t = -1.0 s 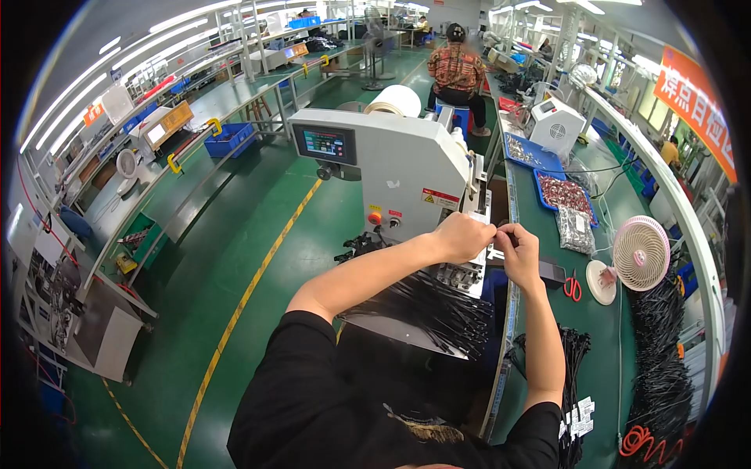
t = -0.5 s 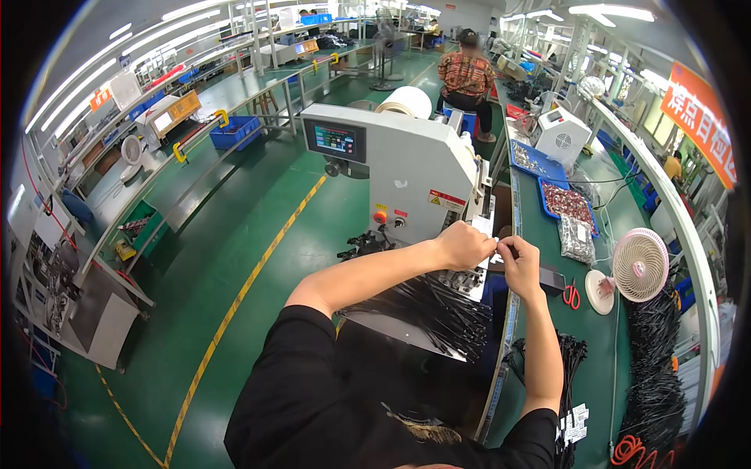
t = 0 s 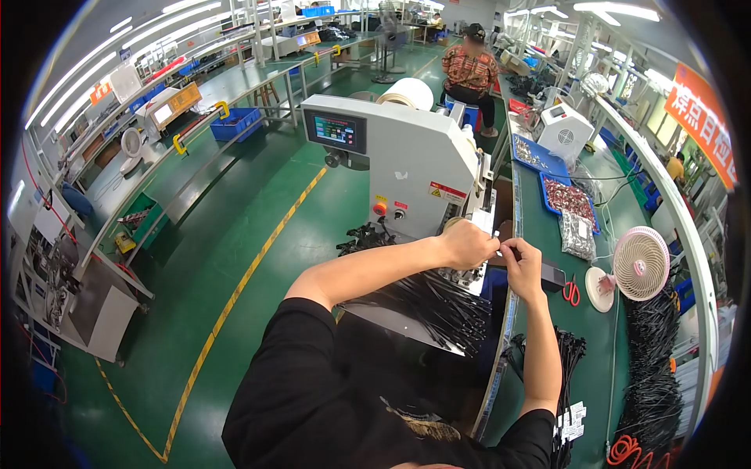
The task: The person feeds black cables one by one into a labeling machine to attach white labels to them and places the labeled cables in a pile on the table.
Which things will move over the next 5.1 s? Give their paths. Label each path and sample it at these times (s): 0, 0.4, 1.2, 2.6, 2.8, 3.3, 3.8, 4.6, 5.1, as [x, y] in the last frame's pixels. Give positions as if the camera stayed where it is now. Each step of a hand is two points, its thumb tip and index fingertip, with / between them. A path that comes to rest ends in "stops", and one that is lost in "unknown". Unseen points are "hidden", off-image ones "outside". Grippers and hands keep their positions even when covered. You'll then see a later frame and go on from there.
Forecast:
thin black cable: [500, 245] [507, 250] [499, 234] [487, 236] [485, 234] [487, 234] [483, 232] [497, 238] [493, 236]
left hand: [491, 255]/[485, 248] [500, 253]/[497, 248] [462, 220]/[455, 220] [452, 222]/[443, 222] [453, 221]/[442, 223] [463, 223]/[455, 225] stops
right hand: [504, 245]/[504, 247] [515, 245]/[513, 248] [536, 239]/[532, 245] [522, 241]/[519, 244] [520, 242]/[518, 247] [504, 243]/[501, 239] [493, 232]/[495, 231] [531, 247]/[529, 246] [522, 245]/[519, 248]

